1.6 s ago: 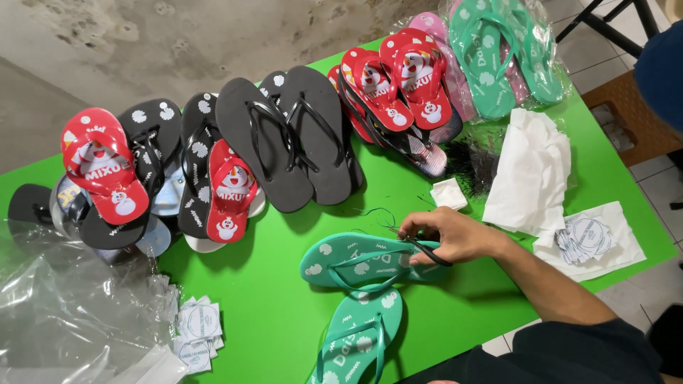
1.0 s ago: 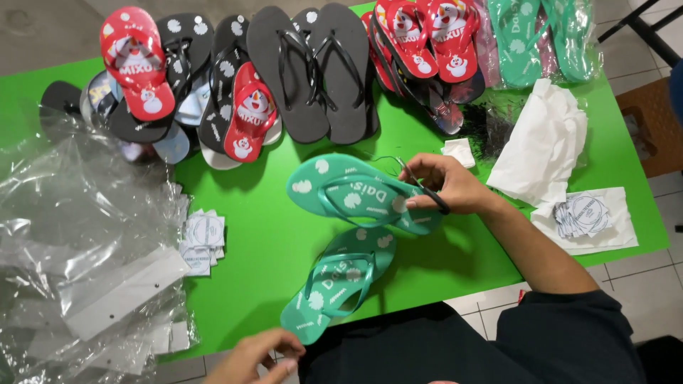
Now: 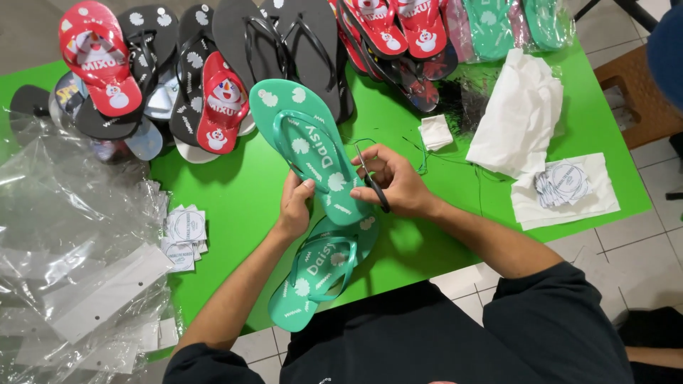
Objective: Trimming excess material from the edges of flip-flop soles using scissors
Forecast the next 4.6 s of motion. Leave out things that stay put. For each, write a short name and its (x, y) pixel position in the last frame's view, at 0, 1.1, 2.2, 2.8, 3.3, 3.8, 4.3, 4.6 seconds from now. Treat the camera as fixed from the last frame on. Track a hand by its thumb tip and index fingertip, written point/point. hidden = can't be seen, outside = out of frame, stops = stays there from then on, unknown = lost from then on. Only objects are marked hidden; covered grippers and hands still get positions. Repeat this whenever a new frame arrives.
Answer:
green Daisy flip-flop: (314, 151) (313, 159) (310, 163) (292, 148) (289, 149) (308, 156) (321, 152) (332, 156)
black-handled scissors: (369, 179) (367, 184) (409, 141) (379, 178) (367, 185) (368, 184) (375, 188) (373, 201)
left hand: (313, 176)/(320, 170) (318, 189)/(321, 159) (262, 172)/(308, 174) (310, 174)/(296, 146) (310, 175)/(294, 149) (323, 183)/(312, 155) (335, 179)/(312, 136) (358, 205)/(319, 140)
right hand: (353, 194)/(354, 162) (352, 197)/(353, 172) (385, 157)/(399, 127) (357, 190)/(363, 161) (357, 205)/(357, 174) (354, 208)/(356, 179) (359, 207)/(366, 181) (358, 222)/(364, 191)

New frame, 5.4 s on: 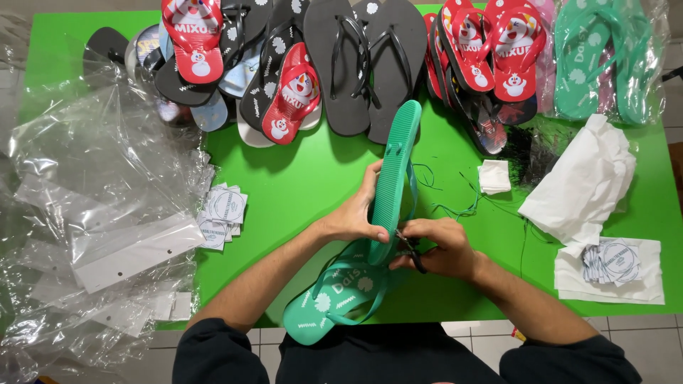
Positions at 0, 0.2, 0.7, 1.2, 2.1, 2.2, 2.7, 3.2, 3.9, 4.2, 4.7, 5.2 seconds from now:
green Daisy flip-flop: (395, 181) (394, 182) (390, 181) (401, 188) (389, 190) (388, 188) (375, 173) (373, 181) (383, 205) (382, 200) (367, 198) (369, 230)
black-handled scissors: (407, 245) (410, 241) (425, 230) (426, 231) (420, 240) (425, 234) (432, 201) (437, 195) (411, 221) (412, 223) (437, 185) (454, 194)
left hand: (388, 244)/(395, 160) (391, 235)/(394, 163) (387, 199)/(389, 167) (396, 207)/(401, 162) (387, 220)/(394, 163) (387, 216)/(392, 166) (382, 202)/(373, 165) (376, 202)/(376, 171) (375, 225)/(390, 198) (378, 221)/(388, 195) (365, 205)/(379, 192) (363, 220)/(394, 215)
right hand: (389, 261)/(403, 235) (392, 259)/(404, 234) (405, 237)/(415, 218) (405, 240)/(418, 222) (401, 244)/(408, 226) (402, 241)/(410, 217) (415, 205)/(421, 187) (413, 201)/(425, 179) (401, 216)/(415, 218) (404, 226)/(412, 226) (424, 198)/(445, 157) (436, 201)/(463, 180)

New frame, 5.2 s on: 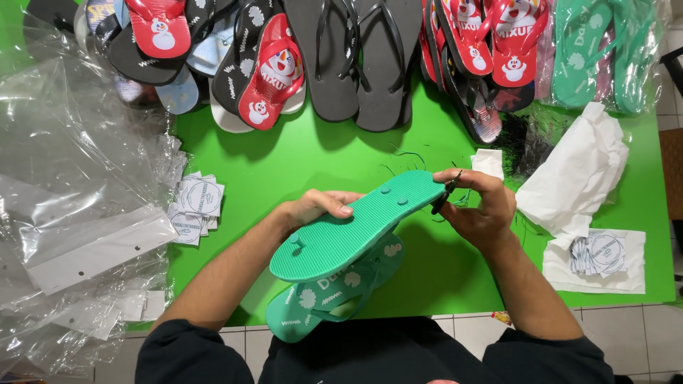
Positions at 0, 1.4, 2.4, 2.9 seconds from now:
green Daisy flip-flop: (357, 226) (344, 155) (334, 156) (332, 157)
black-handled scissors: (448, 189) (385, 234) (389, 219) (388, 218)
left hand: (351, 215)/(383, 208) (379, 217)/(359, 165) (377, 211)/(362, 170) (378, 212)/(365, 184)
right hand: (429, 195)/(459, 174) (390, 245)/(389, 231) (385, 235)/(387, 211) (388, 230)/(388, 215)

